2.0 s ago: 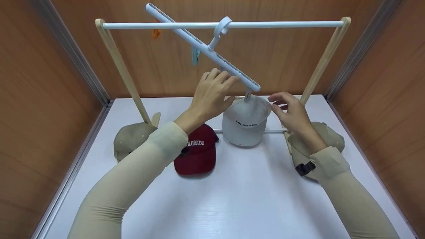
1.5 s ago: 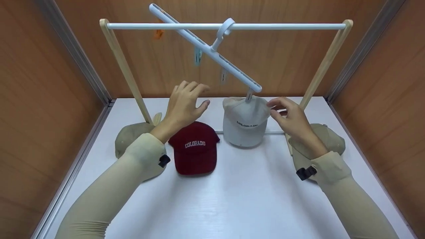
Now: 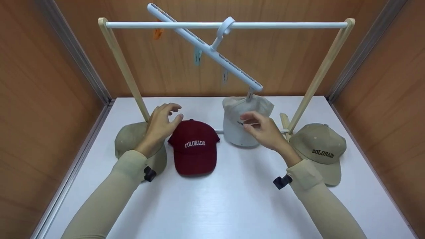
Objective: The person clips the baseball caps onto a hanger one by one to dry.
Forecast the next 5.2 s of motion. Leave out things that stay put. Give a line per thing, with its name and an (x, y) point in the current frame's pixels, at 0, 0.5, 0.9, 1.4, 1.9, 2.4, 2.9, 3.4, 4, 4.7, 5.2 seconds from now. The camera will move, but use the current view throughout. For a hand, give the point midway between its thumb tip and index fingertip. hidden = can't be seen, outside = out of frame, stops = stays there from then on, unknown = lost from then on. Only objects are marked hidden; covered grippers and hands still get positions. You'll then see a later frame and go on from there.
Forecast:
left hand: (178, 111) (175, 115) (174, 117) (176, 119) (178, 117) (177, 118) (177, 119) (176, 123) stops
right hand: (239, 122) (233, 124) (228, 124) (224, 125) (222, 125) (216, 127) unknown

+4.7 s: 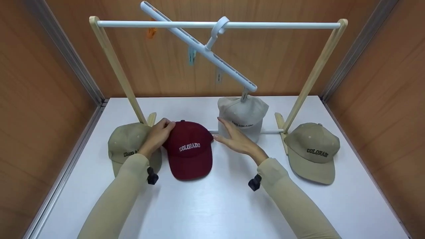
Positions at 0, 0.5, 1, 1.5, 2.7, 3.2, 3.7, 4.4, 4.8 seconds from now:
dark red baseball cap: (189, 150) (190, 149) (190, 149) (191, 149) (195, 149) (196, 149) (197, 149) stops
left hand: (170, 124) (172, 123) (174, 121) (179, 121) (186, 121) (189, 123) stops
right hand: (213, 127) (213, 126) (213, 125) (212, 124) (207, 121) (206, 121) (205, 124) (207, 129) (208, 128)

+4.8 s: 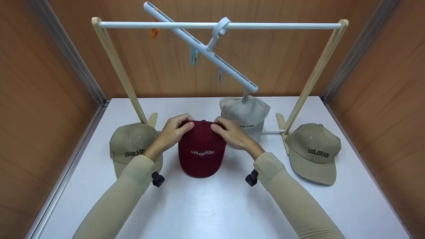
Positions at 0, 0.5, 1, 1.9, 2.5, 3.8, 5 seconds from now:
dark red baseball cap: (201, 149) (203, 149) (205, 147) (206, 142) (207, 138) (212, 132) (213, 126)
left hand: (192, 125) (193, 127) (192, 127) (192, 121) (193, 113) (196, 106) (196, 100)
right hand: (209, 129) (209, 130) (211, 130) (215, 126) (217, 120) (217, 108) (219, 104)

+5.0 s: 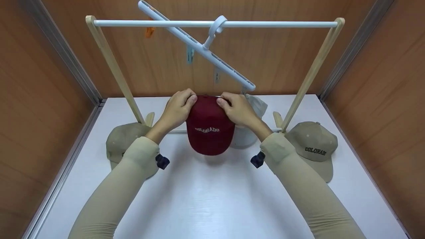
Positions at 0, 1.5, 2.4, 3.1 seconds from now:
dark red baseball cap: (210, 125) (208, 118) stops
left hand: (193, 99) (196, 91) (199, 91) (200, 89)
right hand: (216, 103) (218, 98) (219, 96) (220, 90)

